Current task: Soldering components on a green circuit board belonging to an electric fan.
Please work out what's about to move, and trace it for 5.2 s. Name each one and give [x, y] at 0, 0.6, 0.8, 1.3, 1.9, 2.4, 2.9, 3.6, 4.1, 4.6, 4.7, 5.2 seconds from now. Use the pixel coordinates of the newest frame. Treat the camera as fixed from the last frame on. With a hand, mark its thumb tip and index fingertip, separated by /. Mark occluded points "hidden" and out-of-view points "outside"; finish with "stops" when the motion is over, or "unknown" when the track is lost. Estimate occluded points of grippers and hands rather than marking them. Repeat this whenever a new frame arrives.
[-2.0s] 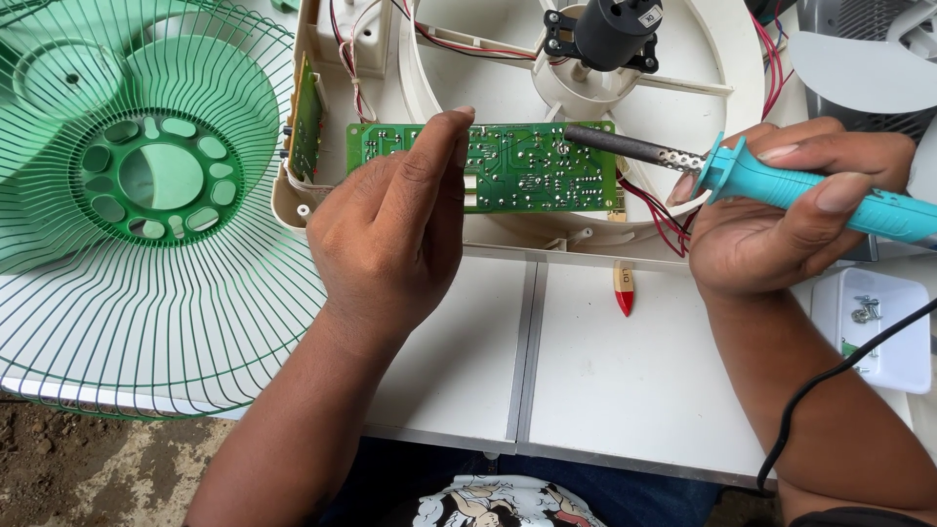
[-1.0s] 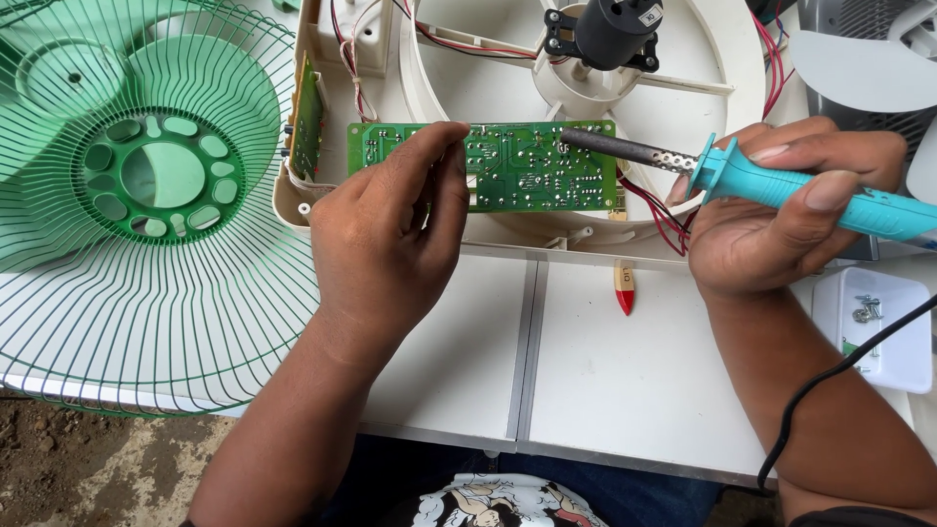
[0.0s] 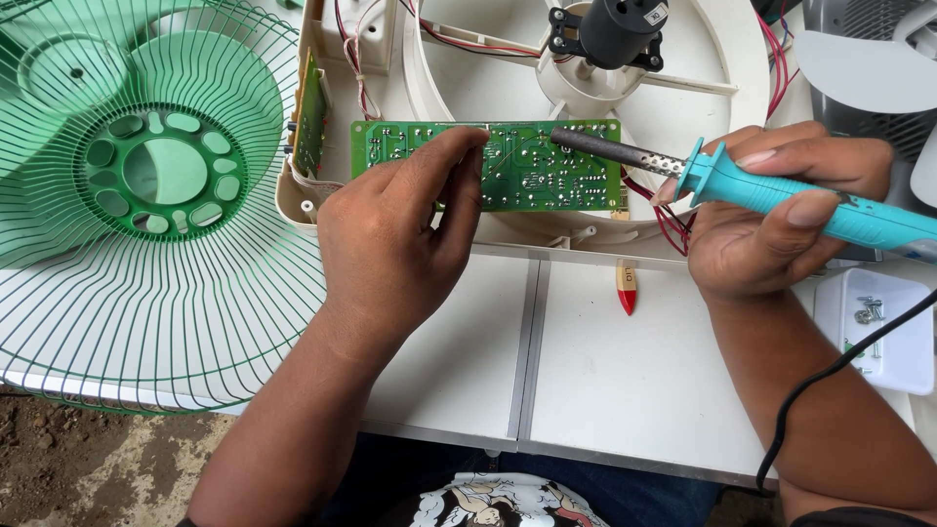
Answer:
turquoise soldering iron: [747, 187] [755, 183] [756, 183] [753, 183] [750, 184] [746, 185] [743, 187] [768, 185] [768, 182] stops
small coil of solder wire: [438, 208] [437, 207] [435, 207] [437, 206] [439, 206] [439, 207] [395, 220] [321, 241] [355, 34] [349, 39] [361, 60] [352, 62]
left hand: [468, 157]/[476, 143] [467, 159]/[477, 142] [465, 159]/[475, 142] [468, 158]/[474, 139] [468, 159]/[477, 142] [471, 158]/[477, 141] [475, 163]/[480, 148] [361, 153]/[373, 134] outside outside [362, 25]/[392, 11] [350, 27]/[373, 12]
right hand: [818, 203]/[770, 158] [838, 201]/[784, 154] [836, 198]/[782, 152] [833, 202]/[781, 156] [828, 195]/[776, 161] [822, 187]/[772, 164] [817, 183]/[770, 159] [857, 195]/[800, 158] [849, 189]/[799, 159] [852, 175]/[795, 140] [851, 172]/[793, 145] [860, 181]/[798, 147]

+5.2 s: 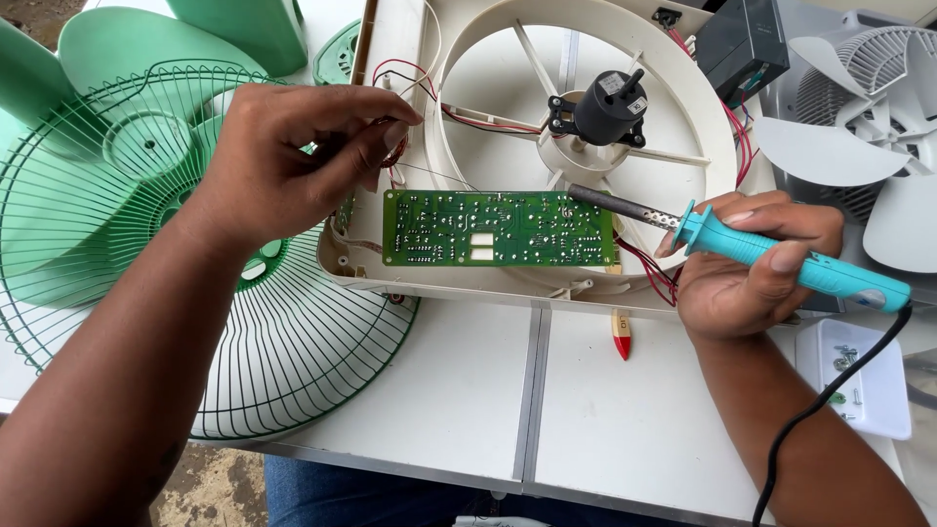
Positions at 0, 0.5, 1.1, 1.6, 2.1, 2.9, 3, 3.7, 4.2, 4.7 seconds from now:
turquoise soldering iron: [731, 243] [698, 212] [654, 223] [644, 206] [653, 203] [655, 199] [657, 198] [653, 200] [653, 200] [644, 197]
small coil of solder wire: [391, 151] [384, 158] [390, 170] [386, 166] [392, 175] [406, 174] stops
left hand: [391, 125]/[410, 115] [394, 142]/[407, 131] [396, 158]/[412, 147] [385, 146]/[399, 133] [398, 166]/[414, 144] [407, 163]/[423, 143] [404, 162]/[423, 143] [405, 163]/[422, 144] stops
right hand: [795, 248]/[750, 218] [781, 215]/[714, 193] [716, 240]/[671, 203] [695, 192]/[651, 191] [707, 181]/[659, 191] [709, 169]/[662, 187] [710, 169]/[662, 185] [704, 170]/[659, 188] [701, 172]/[658, 191] [694, 172]/[650, 188]

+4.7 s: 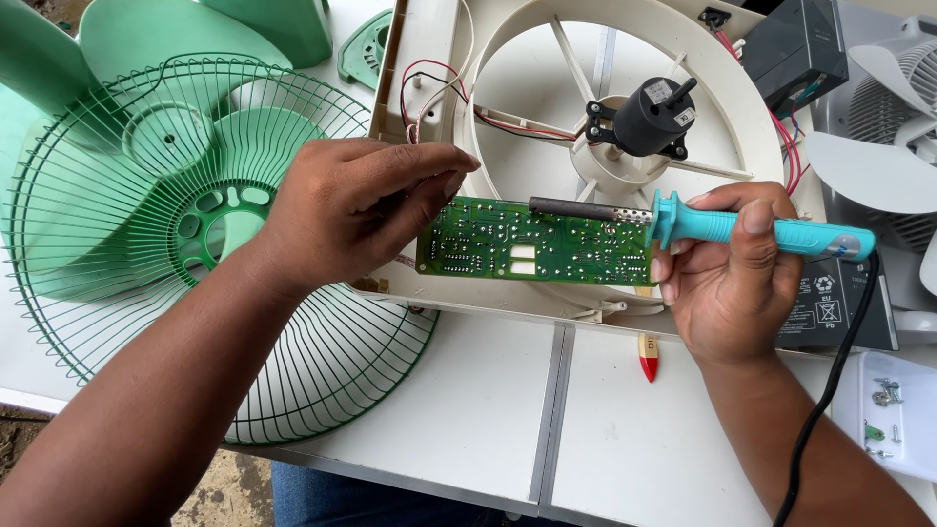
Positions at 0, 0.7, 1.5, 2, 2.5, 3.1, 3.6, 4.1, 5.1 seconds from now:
turquoise soldering iron: [698, 225] [702, 231] [709, 228] [698, 230] [697, 233] [692, 233] [682, 236] [682, 242] [702, 239]
left hand: [448, 181]/[467, 160] [446, 180]/[466, 163] [435, 172]/[452, 152] [435, 177]/[456, 158] [435, 176]/[452, 159] [432, 179]/[452, 164] [434, 182]/[454, 166] [433, 181]/[453, 166] [428, 173]/[448, 157]
right hand: [763, 205]/[704, 214] [760, 208]/[708, 220] [780, 210]/[715, 215] [757, 218]/[704, 216] [756, 217]/[700, 219] [752, 225]/[700, 216] [735, 232]/[690, 220] [737, 236]/[692, 224] [764, 229]/[710, 223]

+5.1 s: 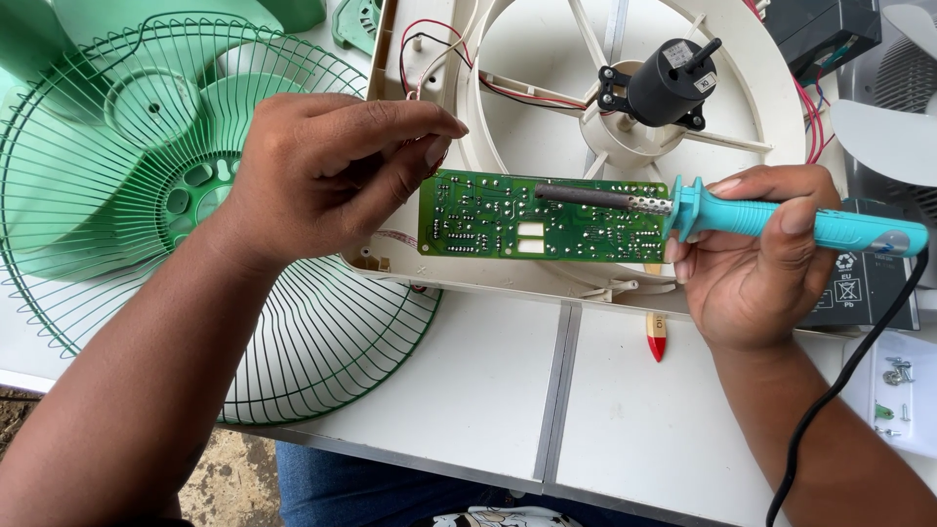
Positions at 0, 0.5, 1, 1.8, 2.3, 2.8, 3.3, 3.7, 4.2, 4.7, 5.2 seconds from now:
turquoise soldering iron: [726, 215] [731, 207] [724, 207] [718, 206] [719, 206] [717, 206] [718, 208] [713, 211] stops
small coil of solder wire: [435, 161] [428, 139] [439, 162] [432, 150] [426, 143] [419, 132] [430, 160] [429, 161] [428, 160] [423, 154] [421, 151]
left hand: [431, 143]/[453, 125] [423, 116]/[443, 100] [439, 147]/[460, 129] [429, 133]/[450, 113] [420, 115]/[443, 102] [423, 106]/[438, 96] [440, 135]/[447, 137] [433, 137]/[445, 137] [438, 135]/[446, 135] [430, 128]/[441, 128] [426, 126]/[439, 123]
right hand: [798, 204]/[734, 197] [796, 195]/[735, 194] [787, 199]/[731, 193] [780, 203]/[728, 189] [783, 200]/[727, 190] [780, 200]/[727, 189] [780, 199]/[727, 190] [775, 205]/[720, 193] [768, 203]/[717, 196] stops

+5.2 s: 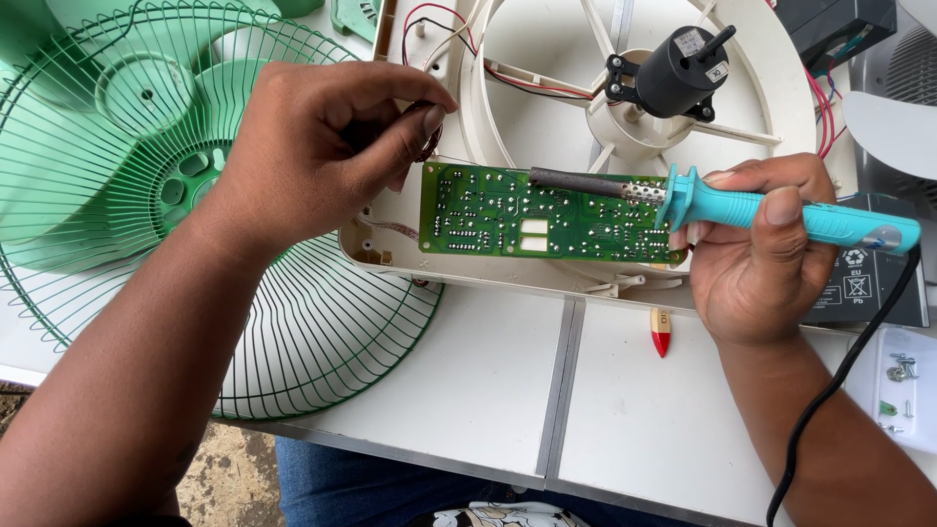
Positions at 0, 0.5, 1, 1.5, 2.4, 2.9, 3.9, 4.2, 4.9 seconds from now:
turquoise soldering iron: [722, 206] [718, 220] [702, 227] [695, 229] [706, 226] [705, 227] [690, 229] stops
right hand: [785, 198]/[732, 192] [781, 234]/[735, 195] [764, 244]/[714, 205] [755, 249]/[706, 211] [787, 239]/[721, 206] [782, 242]/[717, 208] [724, 236]/[707, 211] stops

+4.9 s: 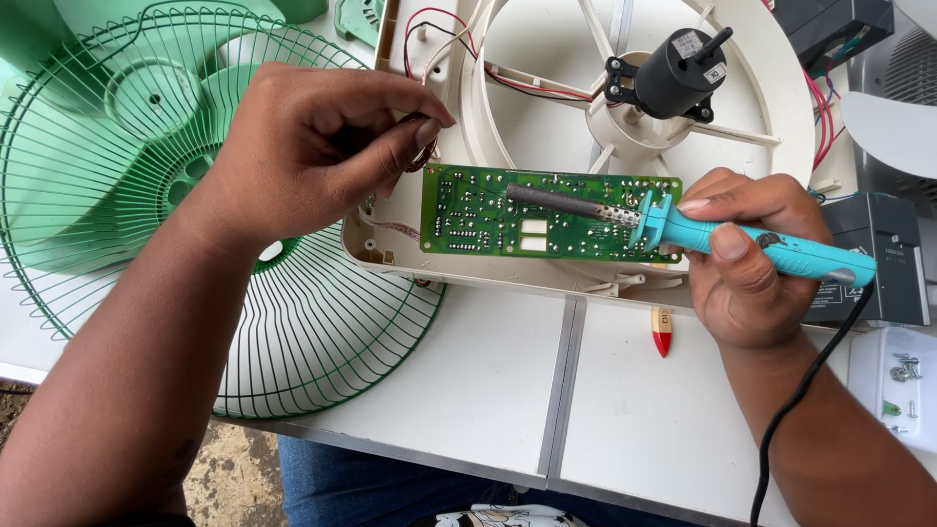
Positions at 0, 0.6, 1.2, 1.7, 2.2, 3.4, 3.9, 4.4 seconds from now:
left hand: [430, 124]/[443, 114] [430, 125]/[443, 115] [421, 123]/[438, 113] [407, 116]/[424, 104] [419, 123]/[433, 108] [422, 126]/[439, 116] [431, 135]/[445, 122] [424, 127]/[441, 118]

